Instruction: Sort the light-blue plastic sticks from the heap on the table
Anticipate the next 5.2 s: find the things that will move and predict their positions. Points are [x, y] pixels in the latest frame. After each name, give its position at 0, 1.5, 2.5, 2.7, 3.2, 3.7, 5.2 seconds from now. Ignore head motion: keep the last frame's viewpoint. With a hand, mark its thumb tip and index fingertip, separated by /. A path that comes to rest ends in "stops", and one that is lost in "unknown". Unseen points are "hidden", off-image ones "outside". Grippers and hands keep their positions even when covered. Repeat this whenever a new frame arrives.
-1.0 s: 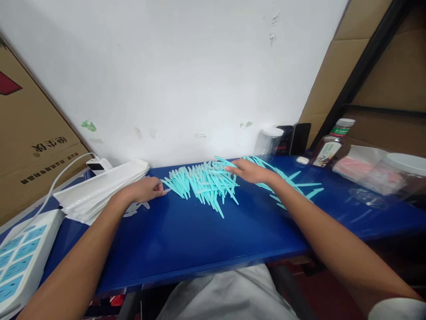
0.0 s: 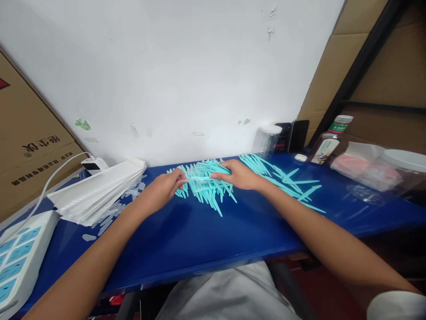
small clear plastic cap: hidden hidden [188, 170] [188, 170] [192, 175] [194, 180] hidden
left hand: [185, 180]/[183, 184] [196, 179]/[192, 180] [188, 171]/[187, 169] [188, 170]/[188, 170] [193, 178]/[192, 175] [195, 183]/[194, 182] [168, 186]/[166, 185]
right hand: [212, 176]/[228, 176] [206, 183]/[222, 181] [209, 179]/[226, 178] [211, 178]/[226, 178] [209, 183]/[224, 182] [205, 192]/[222, 187] [209, 183]/[230, 176]

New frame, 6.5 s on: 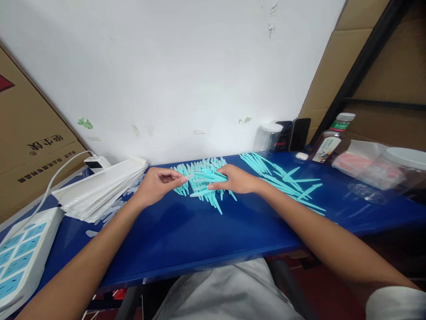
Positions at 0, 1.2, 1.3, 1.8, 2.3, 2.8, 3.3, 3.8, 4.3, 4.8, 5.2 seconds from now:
bunch of light-blue plastic sticks: [208, 180] [207, 188] [206, 187] [208, 185] [206, 187] [207, 183] [206, 190] [205, 186] [210, 176] [211, 173] [208, 175]
small clear plastic cap: hidden hidden hidden hidden hidden hidden hidden hidden hidden [166, 178] [181, 170]
left hand: [187, 181]/[185, 181] [193, 186]/[193, 186] [192, 183]/[191, 183] [189, 182]/[188, 183] [184, 177]/[183, 180] [186, 176]/[185, 181] [189, 182]/[193, 179] [177, 171]/[182, 162] [171, 196]/[163, 196] [171, 181]/[167, 182] [182, 172]/[181, 169]
right hand: [208, 190]/[225, 185] [206, 204]/[218, 199] [207, 201]/[219, 197] [209, 197]/[225, 193] [208, 201]/[220, 197] [207, 191]/[223, 191] [205, 200]/[225, 195] [206, 193]/[226, 191] [210, 180]/[226, 182] [212, 173]/[226, 178] [209, 177]/[223, 182]

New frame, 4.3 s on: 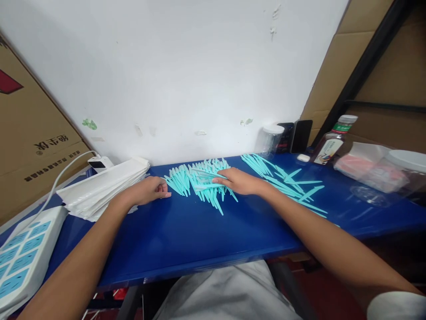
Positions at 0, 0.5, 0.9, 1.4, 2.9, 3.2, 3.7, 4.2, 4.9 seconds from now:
small clear plastic cap: hidden [168, 179] [184, 170] [186, 171] [194, 184] hidden hidden hidden hidden
small clear plastic cap: hidden hidden hidden hidden hidden hidden hidden [163, 178] [195, 181]
left hand: [173, 196]/[165, 196] [173, 182]/[169, 182] [185, 173]/[183, 170] [186, 172]/[181, 173] [197, 187]/[193, 185] [177, 181]/[177, 177] [139, 194]/[139, 188] [164, 183]/[161, 182] [195, 185]/[197, 184]
right hand: [212, 181]/[227, 183] [213, 174]/[228, 178] [211, 177]/[224, 183] [211, 177]/[224, 183] [208, 191]/[224, 190] [211, 187]/[224, 191] [212, 186]/[214, 195] [213, 182]/[222, 185] [213, 179]/[220, 189]

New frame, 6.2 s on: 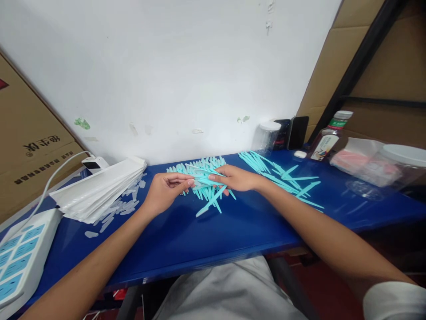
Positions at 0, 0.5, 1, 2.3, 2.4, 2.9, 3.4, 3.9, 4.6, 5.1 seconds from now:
small clear plastic cap: hidden hidden hidden hidden [142, 199] [175, 172] [191, 178] [190, 176] [193, 180] hidden
right hand: [208, 179]/[218, 188] [207, 181]/[218, 188] [205, 179]/[216, 185] [210, 175]/[222, 174] [210, 175]/[222, 174] [209, 174]/[222, 175] [206, 178]/[219, 181] [206, 178]/[220, 180] [206, 180]/[219, 181] [202, 179]/[216, 181]

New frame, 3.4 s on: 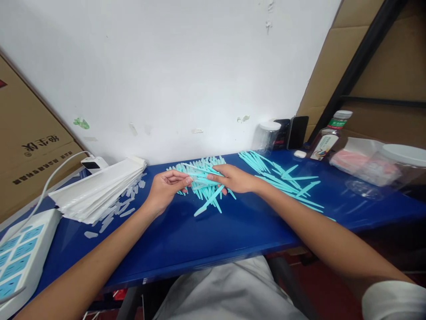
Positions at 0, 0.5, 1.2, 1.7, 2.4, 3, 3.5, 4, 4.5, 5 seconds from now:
bunch of light-blue plastic sticks: [207, 177] [207, 176] [206, 178] [204, 178] [207, 174] [214, 167] [214, 165] [206, 179] [204, 189] [204, 189]
small clear plastic cap: hidden hidden hidden hidden hidden hidden [136, 210] [157, 157] [196, 180] [197, 182]
left hand: [193, 181]/[189, 179] [191, 179]/[188, 176] [194, 183]/[191, 180] [194, 180]/[198, 181] [176, 187]/[173, 189] [132, 207]/[131, 201] [135, 211]/[133, 209] [157, 158]/[159, 159] [195, 181]/[194, 179] [197, 184]/[196, 182]
right hand: [206, 178]/[219, 181] [206, 178]/[219, 180] [206, 180]/[219, 181] [202, 179]/[216, 181] [210, 176]/[219, 177] [212, 165]/[219, 170] [212, 165]/[216, 170] [205, 181]/[219, 182] [203, 199]/[213, 196] [204, 199]/[214, 197]

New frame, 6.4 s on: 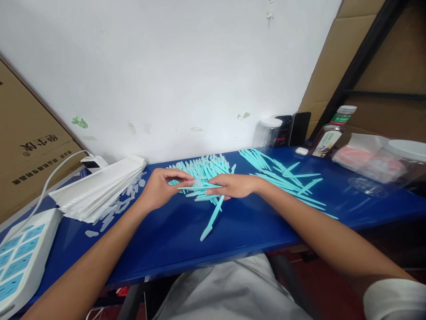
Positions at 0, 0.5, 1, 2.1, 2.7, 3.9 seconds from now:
bunch of light-blue plastic sticks: [206, 188] [206, 189] [203, 192] [205, 186] [207, 179] [185, 187]
left hand: [195, 184]/[194, 181] [196, 186]/[194, 183] [206, 190]/[201, 185] [197, 182]/[192, 178] [185, 167]/[186, 165] [202, 184]/[203, 194]
right hand: [206, 198]/[217, 196] [205, 199]/[217, 197] [204, 201]/[209, 196] [205, 193]/[215, 199] [206, 177]/[211, 187] [186, 203]/[176, 183]

